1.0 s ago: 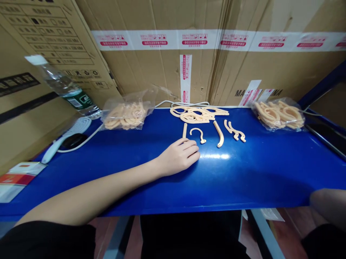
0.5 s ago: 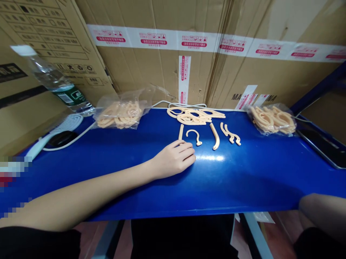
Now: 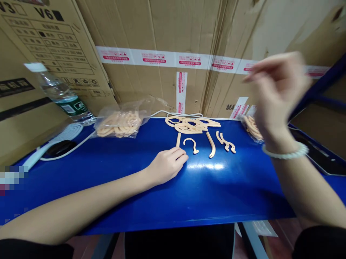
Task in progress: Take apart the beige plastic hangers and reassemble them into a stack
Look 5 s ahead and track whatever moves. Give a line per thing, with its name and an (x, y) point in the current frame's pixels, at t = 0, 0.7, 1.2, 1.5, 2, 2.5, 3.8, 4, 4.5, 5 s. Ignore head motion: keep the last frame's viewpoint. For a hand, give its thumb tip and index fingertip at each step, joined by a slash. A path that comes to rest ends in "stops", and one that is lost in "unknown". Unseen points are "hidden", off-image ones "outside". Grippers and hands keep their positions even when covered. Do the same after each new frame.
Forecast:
beige folding plastic hanger: (189, 128) (189, 129) (195, 117) (201, 132) (202, 129) (201, 131) (187, 151) (181, 146) (189, 157) (180, 177)
left hand: (183, 159)/(186, 160) (182, 157)/(184, 159) (187, 159)/(190, 152) (194, 172)/(200, 161) (195, 172)/(201, 154) (192, 170)/(196, 149) (184, 148)/(181, 149) (178, 141)/(176, 144) (189, 152)/(184, 162) (194, 163)/(197, 164)
right hand: (241, 84)/(233, 79) (197, 132)/(196, 130) (203, 115)/(204, 113) (215, 132)/(212, 127) (217, 130)/(215, 126) (216, 131)/(214, 127) (207, 150)/(207, 151) (209, 147)/(211, 152) (205, 151)/(205, 149) (202, 158)/(197, 158)

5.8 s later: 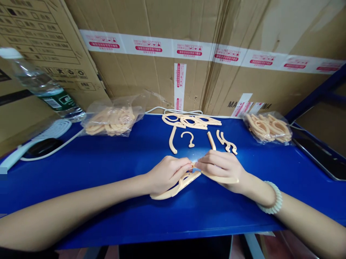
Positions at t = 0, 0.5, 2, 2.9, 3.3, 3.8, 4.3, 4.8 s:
beige folding plastic hanger: (177, 185) (174, 177) (182, 166) (182, 156) (178, 157) (183, 161) (184, 161) (183, 158)
beige hanger clip: hidden (241, 123) (218, 136) stops
curved beige hanger arm: hidden hidden hidden hidden (227, 152) (214, 137) (211, 138) (210, 137)
left hand: (191, 164)/(186, 177) (193, 157)/(192, 165) (185, 148)/(192, 156) (187, 147)/(184, 159) (182, 143)/(177, 156) (188, 150)/(183, 165) (189, 151)/(184, 166) (186, 146)/(185, 158)
right hand: (204, 168)/(194, 171) (230, 140)/(223, 137) (196, 171)/(195, 175) (196, 167)/(202, 170) (199, 169)/(200, 176) (211, 151)/(204, 155) (206, 158)/(205, 155) (210, 154)/(206, 152)

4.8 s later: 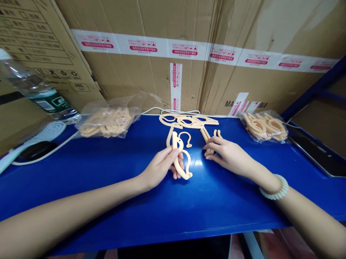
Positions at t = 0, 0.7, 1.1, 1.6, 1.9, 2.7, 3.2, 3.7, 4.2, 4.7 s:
beige folding plastic hanger: (180, 158) (181, 150) (184, 155) (182, 160) (189, 162) (180, 173) (171, 166) (175, 162) (179, 159) (173, 152)
beige hanger clip: hidden hidden hidden hidden hidden (200, 163) (218, 137) (215, 137) (212, 137) (212, 137)
left hand: (183, 146)/(182, 158) (182, 151)/(186, 147) (182, 152)/(187, 149) (181, 156)/(188, 148) (180, 164)/(181, 164) (185, 161)/(182, 170) (182, 149)/(182, 152) (173, 143)/(172, 145) (178, 145)/(174, 142) (189, 171)/(192, 167)
right hand: (207, 154)/(204, 151) (201, 165)/(191, 158) (203, 160)/(194, 147) (199, 152)/(197, 155) (194, 165)/(194, 172) (196, 164)/(199, 175) (220, 139)/(213, 141) (224, 140)/(212, 142) (195, 171)/(188, 168) (196, 171)/(195, 169)

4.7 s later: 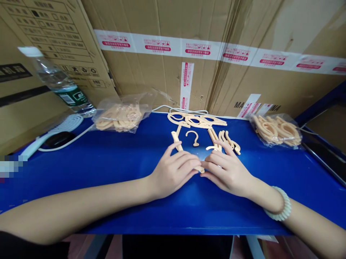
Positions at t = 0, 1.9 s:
beige folding plastic hanger: (181, 150) (179, 134)
beige hanger hook: (212, 150) (202, 138)
left hand: (196, 170)/(200, 166) (184, 152)/(187, 152)

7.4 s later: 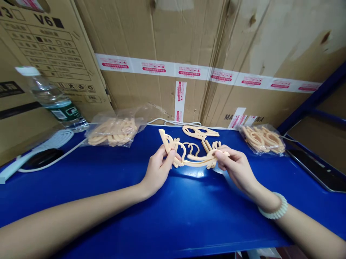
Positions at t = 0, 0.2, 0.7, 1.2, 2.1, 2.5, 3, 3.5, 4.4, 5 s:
beige folding plastic hanger: (188, 155) (191, 158) (187, 180) (181, 191) (176, 183) (178, 176) (178, 176) (179, 175) (182, 174) (187, 166)
beige hanger clip: hidden hidden hidden hidden (229, 153) (223, 142) (222, 149) (228, 150) stops
left hand: (176, 149)/(177, 152) (178, 152)/(179, 159) (194, 166)/(191, 170) (195, 175)/(194, 181) (194, 167)/(188, 178) (187, 160)/(191, 164) (187, 160)/(192, 161) (187, 160)/(192, 160) (177, 143)/(189, 153) (187, 160)/(188, 172)
right hand: (215, 153)/(214, 158) (213, 153)/(212, 155) (205, 168)/(204, 167) (204, 173)/(198, 173) (217, 155)/(208, 150) (229, 146)/(224, 137) (221, 158)/(217, 151) (225, 157)/(222, 152) (196, 187)/(190, 188) (198, 182)/(195, 184)

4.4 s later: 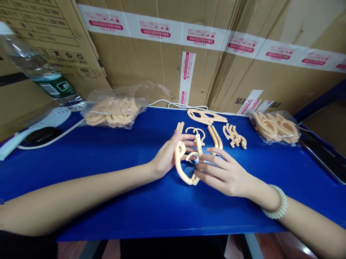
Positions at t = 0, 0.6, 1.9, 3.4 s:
beige folding plastic hanger: (188, 160) (195, 152) (185, 148) (197, 149)
curved beige hanger arm: hidden hidden (242, 142) (223, 134)
left hand: (184, 127)/(196, 138) (194, 146)/(195, 158) (189, 138)/(186, 151) (194, 148)/(198, 152)
right hand: (203, 174)/(197, 174) (206, 169)/(203, 171) (229, 144)/(223, 147) (218, 167)/(202, 149)

